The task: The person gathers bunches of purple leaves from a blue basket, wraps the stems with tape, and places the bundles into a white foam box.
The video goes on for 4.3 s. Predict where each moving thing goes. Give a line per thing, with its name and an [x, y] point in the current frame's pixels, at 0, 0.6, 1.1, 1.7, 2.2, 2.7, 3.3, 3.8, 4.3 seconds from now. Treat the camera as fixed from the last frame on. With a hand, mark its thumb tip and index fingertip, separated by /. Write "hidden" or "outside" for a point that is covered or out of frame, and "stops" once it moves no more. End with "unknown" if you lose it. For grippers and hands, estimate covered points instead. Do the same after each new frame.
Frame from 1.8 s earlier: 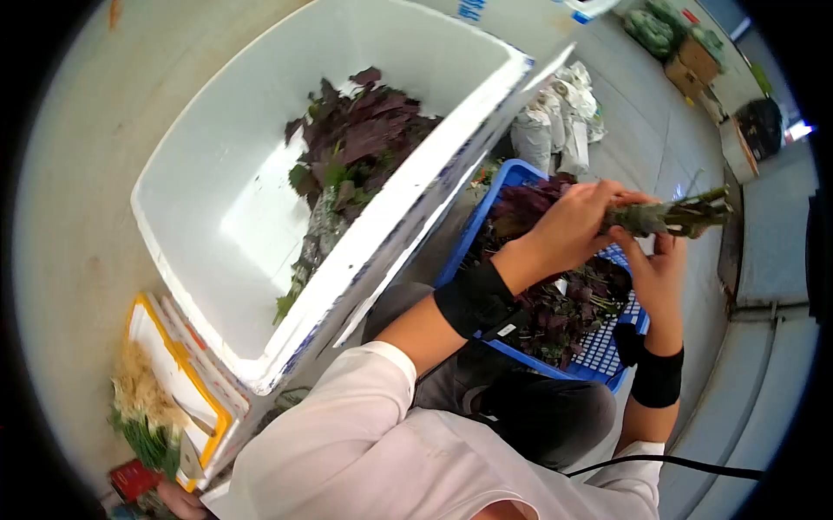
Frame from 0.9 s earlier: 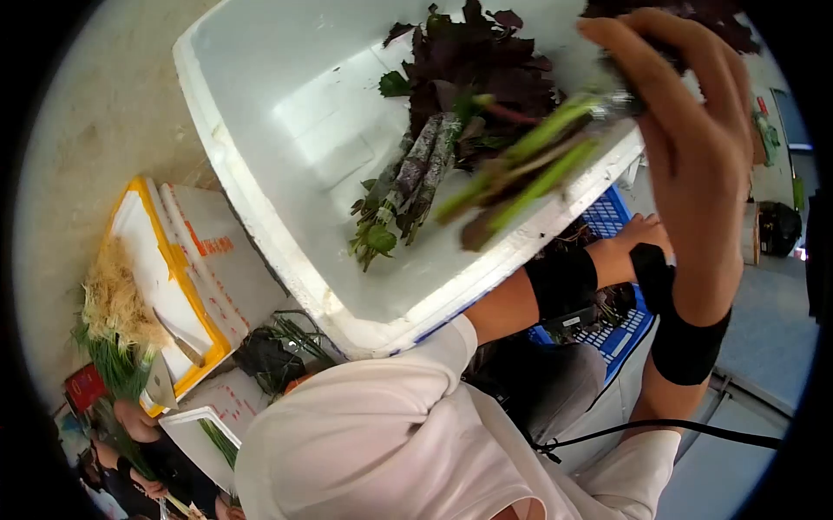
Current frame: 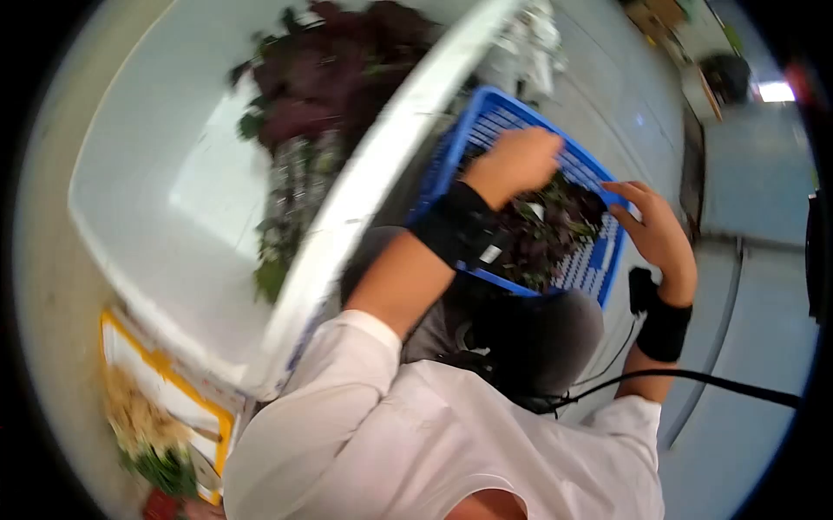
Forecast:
bunch of purple leafy stems: hidden hidden hidden hidden [581, 245] [601, 253] [667, 280] [630, 235] [602, 222]
left hand: [555, 162]/[551, 149] [523, 219]/[532, 201] [527, 226]/[529, 218] [539, 255]/[550, 245] [582, 246]/[586, 233] [597, 251]/[597, 245] [682, 276]/[680, 260] [656, 218]/[657, 202] [619, 203]/[630, 185]
right hand: [617, 205]/[608, 182] [564, 229]/[560, 220] [579, 246]/[576, 243] [576, 237]/[575, 243] [590, 243]/[588, 242] [617, 254]/[614, 251] [688, 275]/[691, 267] [673, 254]/[676, 235] [638, 211]/[639, 195]

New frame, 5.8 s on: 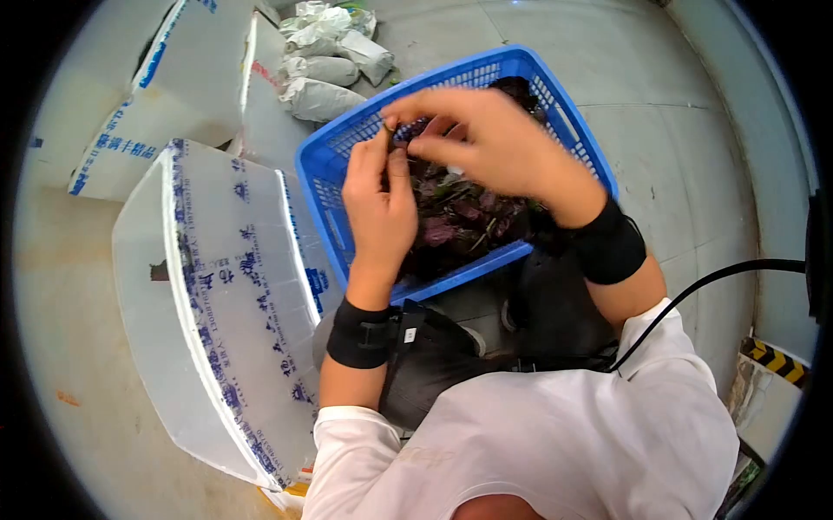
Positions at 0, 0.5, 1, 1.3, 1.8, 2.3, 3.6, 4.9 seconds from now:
bunch of purple leafy stems: [410, 188] [429, 186] [431, 190] [429, 194] [400, 190] [349, 200] [342, 209] [338, 203]
left hand: [404, 147]/[401, 121] [411, 148]/[421, 153] [451, 172]/[448, 168] [454, 172]/[448, 165] [417, 154]/[418, 148] [328, 142]/[338, 117] [287, 142]/[298, 139] [335, 153]/[317, 122]
right hand: [420, 142]/[396, 107] [539, 147]/[536, 148] [541, 139]/[546, 147] [537, 127]/[536, 127] [515, 86]/[500, 81] outside [426, 52]/[410, 39] [325, 150]/[311, 137]

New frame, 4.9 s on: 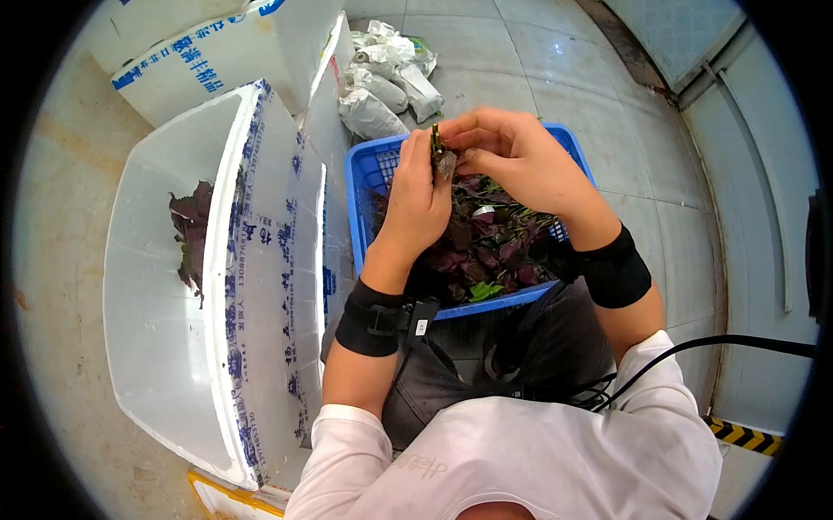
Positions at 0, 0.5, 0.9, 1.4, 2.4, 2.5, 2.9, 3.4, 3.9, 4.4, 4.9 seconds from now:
bunch of purple leafy stems: [442, 195] [443, 204] [436, 205] [455, 196] [465, 213] [464, 217] [455, 223] [450, 215] [448, 219] [446, 224] [459, 209]
left hand: [454, 154]/[444, 124] [454, 150]/[446, 116] [425, 138]/[428, 144] [432, 152]/[427, 142] [469, 179]/[470, 164] [468, 177]/[465, 166] [460, 154]/[464, 153] [431, 151]/[447, 138] [441, 157]/[439, 125] [451, 163]/[430, 124] [455, 164]/[450, 131]
right hand: [459, 147]/[445, 132] [442, 144]/[437, 123] [462, 130]/[447, 119] [555, 212]/[554, 216] [568, 174]/[567, 175] [588, 146]/[587, 147] [552, 138]/[543, 124] [446, 152]/[434, 124] [441, 147]/[421, 110] [482, 149]/[467, 102] [448, 225]/[439, 190]

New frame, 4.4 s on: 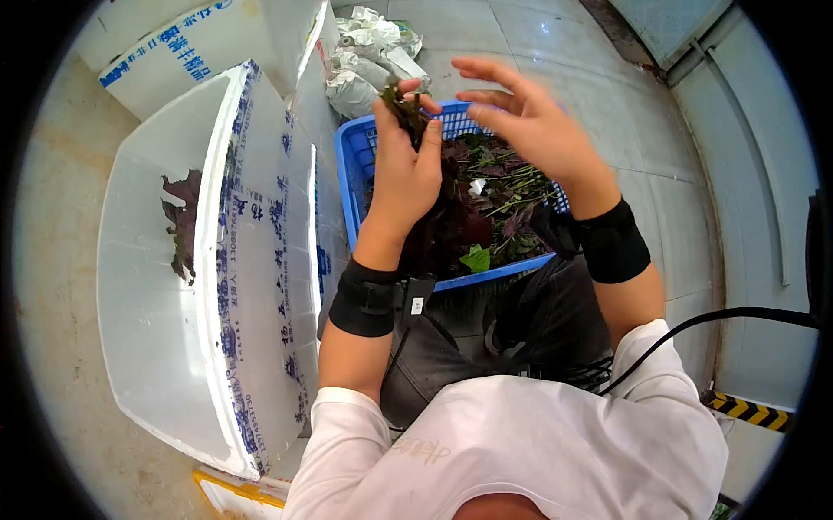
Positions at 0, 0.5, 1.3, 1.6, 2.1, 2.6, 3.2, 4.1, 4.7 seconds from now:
bunch of purple leafy stems: [440, 182] [452, 166] [471, 178] [473, 171] [453, 168] [437, 184] [427, 187] [412, 166] [509, 127]
left hand: [442, 121]/[419, 84] [446, 117]/[439, 88] [484, 141]/[470, 149] [483, 144]/[471, 150] [464, 135]/[454, 144] [441, 119]/[435, 123] [447, 133]/[426, 106] [370, 78]/[368, 84] [535, 48]/outside
right hand: [472, 102]/[455, 61] [442, 185]/[431, 151] [545, 142]/[538, 132] [541, 190]/[544, 201] [563, 133]/[559, 133] [590, 59]/[584, 41] [427, 121]/[413, 95] [455, 168]/[440, 67] [475, 112]/[461, 74]

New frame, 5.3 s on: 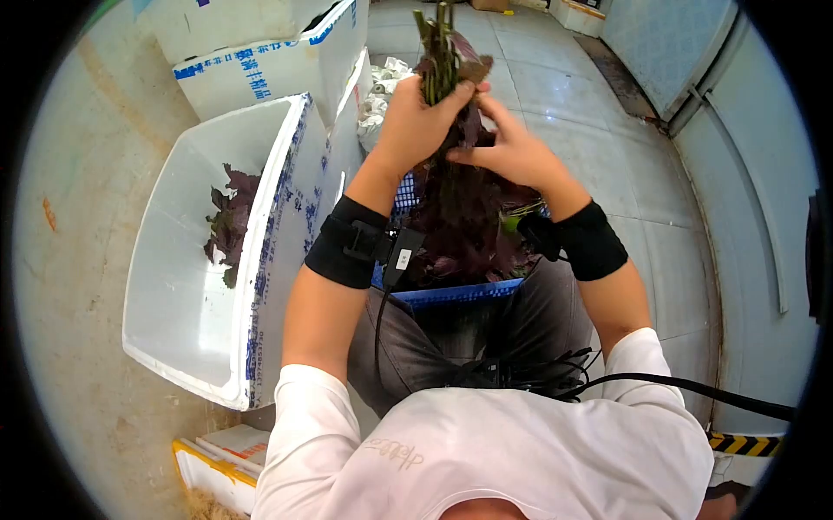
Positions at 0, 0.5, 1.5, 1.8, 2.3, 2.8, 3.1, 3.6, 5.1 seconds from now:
bunch of purple leafy stems: [458, 149] [491, 143] [505, 152] [524, 144] [527, 142] [541, 143] [533, 142] [526, 145] [415, 161]
left hand: [473, 84]/[474, 78] [511, 108]/[504, 88] [508, 125]/[507, 66] [523, 189]/[533, 142] [554, 163]/[539, 144] [557, 163]/[552, 140] [564, 153]/[565, 72] [546, 164]/[549, 130] [435, 145]/[425, 144]
right hand: [453, 151]/[455, 98] [504, 103]/[507, 56] [539, 97]/[520, 67] [547, 107]/[524, 78] [552, 114]/[535, 68] [580, 109]/[606, 75] [628, 102]/[602, 103] [597, 97]/[576, 93] [489, 226]/[484, 223]

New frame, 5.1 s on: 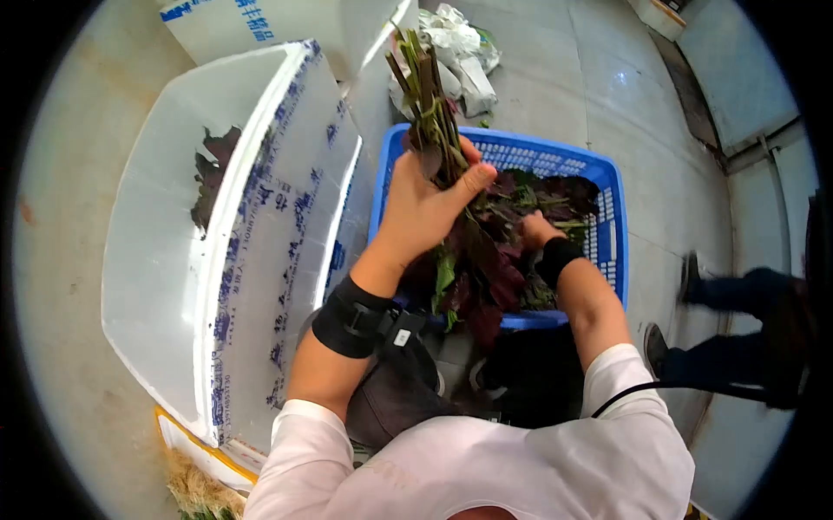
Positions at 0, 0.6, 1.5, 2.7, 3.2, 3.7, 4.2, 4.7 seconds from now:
bunch of purple leafy stems: [456, 188] [501, 216] [498, 230] [504, 219] [481, 216] [475, 202] [501, 224] [502, 220]
roll of clear tape: hidden [566, 219] [562, 203] [566, 198] [550, 213] [567, 207] [574, 208] [583, 213]
left hand: [491, 172]/[476, 163] [534, 213]/[523, 197] [525, 202]/[514, 189] [534, 210]/[529, 195] [528, 187]/[529, 171] [522, 185]/[514, 184] [547, 215]/[539, 196] [544, 215]/[545, 211]
right hand: [526, 239]/[522, 232] [580, 230]/[580, 213] [534, 225]/[565, 207] [545, 230]/[570, 213] [541, 247]/[560, 227] [560, 236]/[578, 218] [567, 231]/[582, 211] [568, 219]/[581, 198]

